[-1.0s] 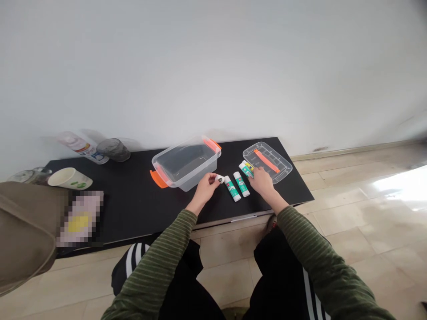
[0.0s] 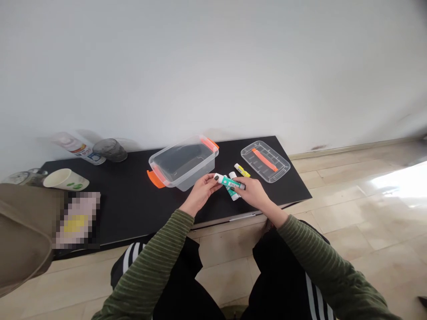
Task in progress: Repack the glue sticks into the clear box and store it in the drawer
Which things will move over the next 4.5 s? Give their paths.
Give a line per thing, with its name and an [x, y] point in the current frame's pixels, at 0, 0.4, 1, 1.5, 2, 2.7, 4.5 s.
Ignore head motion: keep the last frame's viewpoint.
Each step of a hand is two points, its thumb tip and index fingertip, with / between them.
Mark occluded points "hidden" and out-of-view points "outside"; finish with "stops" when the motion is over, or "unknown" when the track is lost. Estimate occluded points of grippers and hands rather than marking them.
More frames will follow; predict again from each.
clear plastic box with orange latches: [183, 165] [183, 165] [183, 165] [183, 165] [183, 165] [183, 165] [185, 195]
yellow glue stick: [243, 171] [243, 171] [243, 171] [245, 168] [226, 173] [222, 177] [128, 229]
green and white glue stick: [231, 183] [235, 182] [243, 177] [243, 181] stops
white glue stick cap: [218, 178] [225, 178] [239, 171] stops
yellow glue stick cap: hidden hidden [217, 178] [216, 178] [216, 172] [217, 173] [165, 204]
left hand: [220, 177]/[219, 177] [226, 179]/[224, 175] [217, 182]/[221, 179] [217, 181]/[219, 175] [214, 171]/[216, 171] [216, 172]/[217, 169] [159, 210]/[149, 203]
right hand: [235, 188]/[231, 182] [239, 189]/[236, 187] [246, 183]/[249, 182] [249, 174]/[250, 173] [238, 180]/[235, 176] [235, 182]/[230, 176] [178, 205]/[184, 203]

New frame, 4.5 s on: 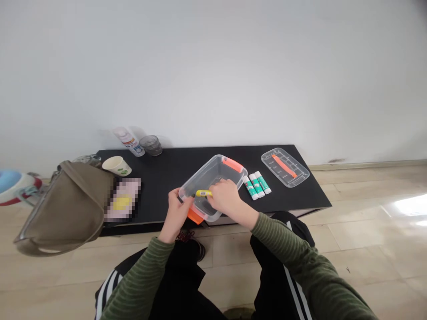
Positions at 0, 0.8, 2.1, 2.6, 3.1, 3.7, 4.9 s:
clear plastic box with orange latches: [212, 188] [215, 190] [224, 191] [226, 194] stops
yellow glue stick: [204, 193] [207, 208] [213, 211] [214, 214] stops
green and white glue stick: [263, 183] hidden [213, 197] [212, 201] [217, 206] stops
green and white glue stick: [257, 186] [257, 186] [257, 186] [257, 186] [257, 186] [266, 177] [221, 200]
white glue stick cap: [258, 175] hidden [205, 191] [208, 196] stops
yellow glue stick cap: [198, 193] [200, 204] [206, 205] stops
left hand: [193, 197]/[184, 190] [197, 201]/[195, 187] [201, 203]/[201, 187] [203, 205]/[203, 188] stops
right hand: [209, 195]/[212, 195] [247, 168]/[242, 169] [220, 206]/[219, 201] [220, 209]/[218, 206] [269, 178]/[266, 176] [264, 182]/[266, 184] [224, 199]/[226, 191]

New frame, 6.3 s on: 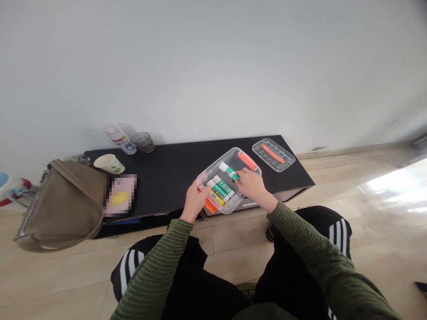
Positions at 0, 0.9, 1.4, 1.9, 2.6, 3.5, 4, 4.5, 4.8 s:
clear plastic box with orange latches: [228, 181] [232, 172] [232, 168] stops
clear lid with orange handle: [274, 155] [274, 155] [273, 154] [275, 145] [248, 157] [234, 161] stops
yellow glue stick: [217, 198] [220, 186] [218, 180] [218, 177] [218, 173] stops
green and white glue stick: [219, 190] [224, 181] [223, 176] [224, 175] [225, 173] stops
green and white glue stick: [223, 185] [229, 176] [230, 172] hidden hidden [229, 169] stops
green and white glue stick: [230, 172] [235, 173] [243, 167] stops
white glue stick cap: [211, 183] [218, 174] [219, 171] hidden hidden hidden hidden hidden hidden
yellow glue stick cap: [211, 193] [215, 179] [215, 175] [216, 173] [217, 170] hidden hidden hidden hidden
left hand: [208, 188]/[209, 176] [212, 174]/[214, 165] [212, 166]/[215, 161] unknown
right hand: [237, 180]/[237, 177] [259, 154]/[255, 149] [277, 171]/[274, 168] [289, 150]/[288, 148] [271, 137]/[270, 141] [250, 138]/[248, 143] [250, 141]/[249, 143] [258, 147]/[256, 155] [255, 161]/[255, 164]

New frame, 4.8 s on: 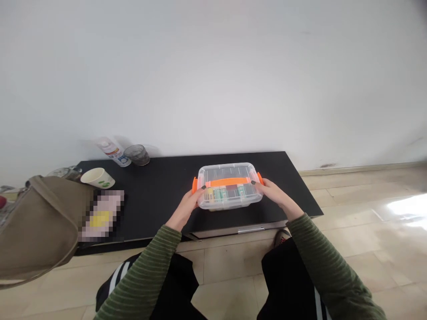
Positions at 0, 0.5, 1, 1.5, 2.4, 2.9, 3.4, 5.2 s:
clear plastic box with orange latches: [228, 189] [228, 189] [229, 189] [228, 189] [229, 190] [223, 202] [231, 216] [227, 243]
clear lid with orange handle: [228, 183] [229, 183] [229, 182] [229, 183] [229, 183] [224, 195] [232, 209] [228, 239]
yellow glue stick: [209, 194] [210, 194] [210, 194] [210, 193] [210, 196] [202, 212] [211, 225] hidden
green and white glue stick: [217, 194] [217, 194] [217, 195] [216, 194] [217, 195] [211, 210] [219, 224] hidden
green and white glue stick: [223, 193] [224, 193] [223, 194] [223, 193] [223, 193] [218, 209] [227, 223] hidden
green and white glue stick: [242, 190] [241, 190] [242, 191] [241, 190] [242, 191] [238, 203] [248, 220] hidden
white drawer with metal handle: [251, 229] [251, 229] [251, 229] [251, 229] [251, 229] [255, 244] [259, 258] hidden
left hand: [207, 188]/[208, 190] [204, 187]/[204, 192] [204, 188]/[204, 190] [204, 188]/[204, 188] [207, 190]/[201, 191] [200, 208]/[194, 209] [200, 219]/[198, 220] [220, 261]/[221, 266]
right hand: [253, 183]/[254, 186] [253, 182]/[255, 180] [254, 182]/[254, 179] [254, 183]/[253, 181] [251, 232]/[252, 237] unknown

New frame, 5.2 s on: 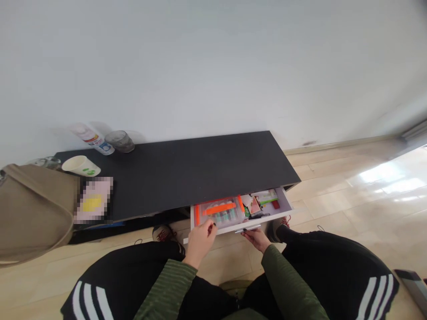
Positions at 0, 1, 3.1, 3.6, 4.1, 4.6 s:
clear plastic box with orange latches: [220, 213] [220, 213] [220, 213] [221, 226] [258, 206] [225, 170]
clear lid with orange handle: [220, 209] [220, 209] [220, 209] [221, 224] [255, 202] [224, 163]
yellow glue stick: hidden hidden hidden hidden [241, 214] [207, 173]
green and white glue stick: hidden hidden hidden hidden [249, 212] [214, 172]
green and white glue stick: hidden hidden hidden hidden [256, 210] [220, 172]
green and white glue stick: hidden hidden hidden hidden [264, 207] [227, 171]
left hand: [212, 227]/[214, 231] [222, 245]/[221, 248] unknown

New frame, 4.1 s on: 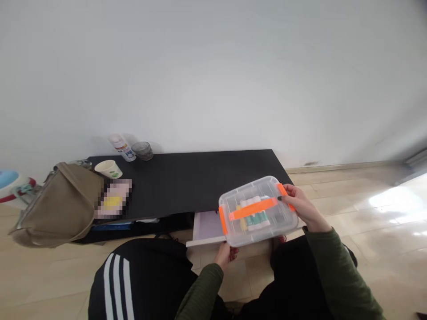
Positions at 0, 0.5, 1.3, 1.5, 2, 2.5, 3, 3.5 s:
clear plastic box with orange latches: [258, 213] [229, 181] [226, 181] [226, 181] [224, 176] [218, 177] stops
clear lid with orange handle: [256, 209] [229, 175] [226, 176] [226, 176] [266, 151] [263, 167] stops
yellow glue stick: [242, 221] [214, 182] [209, 183] [209, 183] [207, 182] [203, 184] [202, 184] [203, 187]
green and white glue stick: [250, 220] [220, 182] [215, 184] [215, 184] [213, 180] [209, 182] stops
green and white glue stick: [256, 218] [226, 182] [221, 183] [221, 183] [219, 179] [215, 180] [213, 181] [216, 185]
green and white glue stick: [264, 216] [231, 182] [227, 183] [227, 183] [229, 177] [228, 176] [228, 176] hidden
right hand: [277, 199]/[277, 192] [251, 175]/[254, 174] [247, 168]/[246, 166] [241, 166]/[242, 161] [280, 153]/[288, 148] [270, 179]/[262, 177] [231, 170]/[232, 169] [216, 190]/[217, 182]

